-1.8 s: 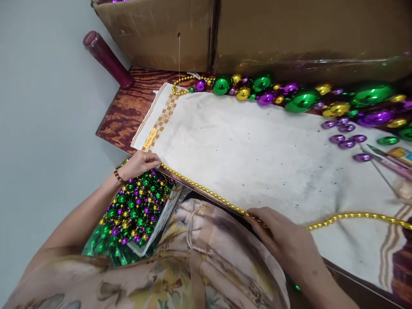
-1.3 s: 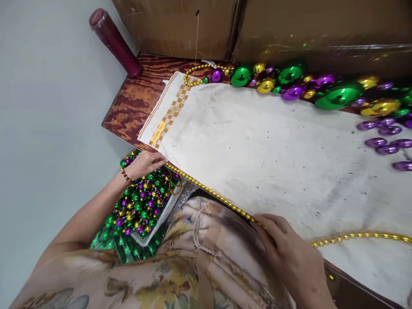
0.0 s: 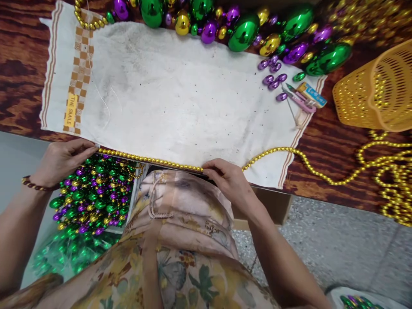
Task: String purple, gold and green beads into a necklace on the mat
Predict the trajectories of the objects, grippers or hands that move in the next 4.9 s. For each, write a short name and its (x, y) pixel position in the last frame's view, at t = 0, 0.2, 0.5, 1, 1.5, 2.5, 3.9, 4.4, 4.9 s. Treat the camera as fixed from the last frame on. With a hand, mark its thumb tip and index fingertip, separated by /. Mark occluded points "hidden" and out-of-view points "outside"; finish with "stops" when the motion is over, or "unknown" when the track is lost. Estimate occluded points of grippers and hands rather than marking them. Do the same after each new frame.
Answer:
short gold bead strand: (151, 160) (152, 160) (151, 161) (151, 160) (183, 133) (152, 122) outside (35, 22) outside
long gold bead strand: (315, 172) (318, 174) (321, 176) (325, 175) (369, 185) (335, 180) hidden outside outside
left hand: (95, 149)/(95, 148) (94, 149)/(95, 149) (94, 150)/(95, 149) (92, 146)/(93, 147) (143, 117)/(141, 104) (237, 136)/(216, 149) (54, 62)/(61, 71) (5, 36)/(9, 37) (91, 49)/(94, 38)
right hand: (206, 169)/(202, 171) (209, 171)/(202, 173) (209, 174)/(203, 176) (212, 173)/(207, 173) (249, 151)/(242, 147) (383, 157)/(368, 158) unknown

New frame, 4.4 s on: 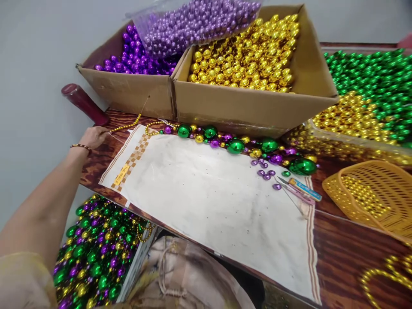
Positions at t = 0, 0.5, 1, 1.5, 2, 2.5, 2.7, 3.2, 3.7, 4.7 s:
short gold bead strand: (126, 127) (137, 124) stops
pink thread snips: (297, 192) (299, 193) (300, 193) (302, 194) (296, 190) (299, 192) (309, 203) (332, 261) (309, 260) (293, 246)
thin white thread: hidden hidden hidden hidden hidden (247, 209) (245, 210) (249, 211) (268, 225) (252, 218)
left hand: (111, 134)/(111, 133) (153, 151)/(154, 143) (174, 146)/(166, 136) (176, 151)/(174, 141) (255, 218)/(256, 220) (252, 210)/(251, 213) (250, 210)/(250, 214) (259, 215)/(257, 217) (267, 225)/(271, 229) (255, 218)/(254, 223)

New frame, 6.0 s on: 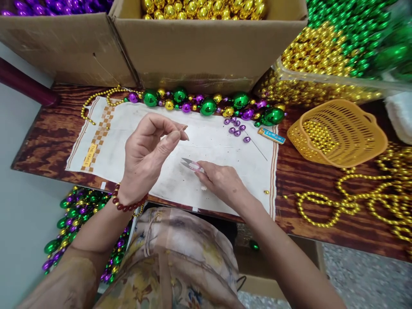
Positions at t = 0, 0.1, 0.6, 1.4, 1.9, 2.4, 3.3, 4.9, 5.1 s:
pink thread snips: (194, 167) (191, 168) (200, 162) (273, 150) (277, 154) stops
thin white thread: (185, 135) (186, 135) (183, 152) hidden hidden (187, 149) (182, 167) (187, 157) (192, 167)
left hand: (182, 133)/(178, 136) (182, 133)/(178, 136) (167, 139)/(165, 145) outside (282, 281)/(289, 283) (209, 212)/(214, 208) (128, 132)/(128, 133) unknown
right hand: (197, 171)/(197, 165) (195, 173)/(194, 166) (200, 167)/(200, 165) (279, 157)/(280, 150) (275, 181)/(265, 178) (189, 148)/(186, 149) (229, 182)/(227, 186) (213, 189)/(209, 194) (211, 190)/(207, 194)

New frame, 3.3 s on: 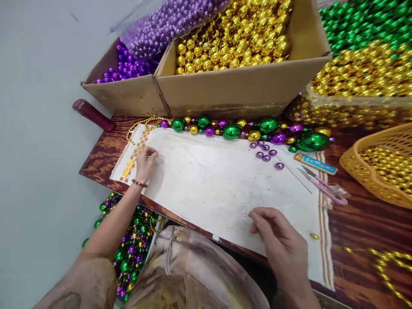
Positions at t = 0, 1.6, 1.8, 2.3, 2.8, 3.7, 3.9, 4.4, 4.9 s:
long beading needle: (297, 179) (297, 179) (297, 179) (307, 180) (317, 181) (288, 219) (275, 219) (281, 227) (281, 228)
thin white thread: (203, 189) (208, 179) (213, 190) (226, 219) (228, 220) outside (348, 305) outside (327, 272)
right hand: (253, 213)/(251, 217) (235, 218)/(231, 223) (234, 218)/(229, 223) (229, 221)/(226, 222) (230, 220)/(227, 223) outside outside outside (332, 282)/(325, 281)

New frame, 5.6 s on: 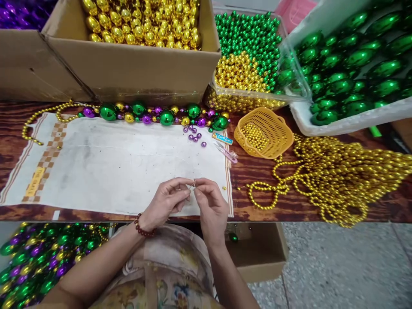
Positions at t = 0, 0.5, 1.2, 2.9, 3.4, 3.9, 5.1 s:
long beading needle: (194, 184) (194, 184) (194, 185) (186, 177) (136, 198) (200, 226) (213, 190)
thin white thread: (192, 188) (190, 188) (190, 189) (213, 179) (161, 201) (216, 230) (181, 194)
left hand: (192, 191)/(195, 185) (191, 190)/(193, 184) (191, 190)/(194, 186) (182, 183)/(192, 177) (125, 209)/(136, 195) (186, 225)/(191, 224) (215, 130)/(213, 130)
right hand: (198, 189)/(196, 194) (197, 189)/(195, 194) (197, 188)/(195, 193) (262, 182)/(258, 183) unknown

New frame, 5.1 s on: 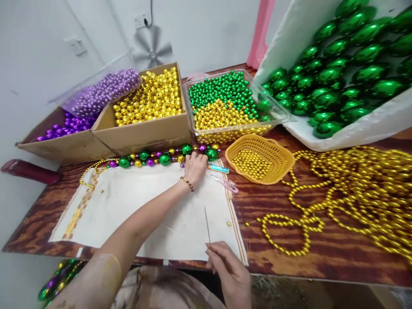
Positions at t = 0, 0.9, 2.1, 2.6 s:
long beading needle: (207, 226) (168, 209) hidden hidden
thin white thread: (174, 230) (150, 230) hidden hidden
left hand: (207, 163)/(207, 164) (147, 178)/(152, 175) (75, 123)/(74, 129) (87, 127)/(84, 127)
right hand: (211, 253)/(206, 250) (176, 229)/(172, 228) unknown

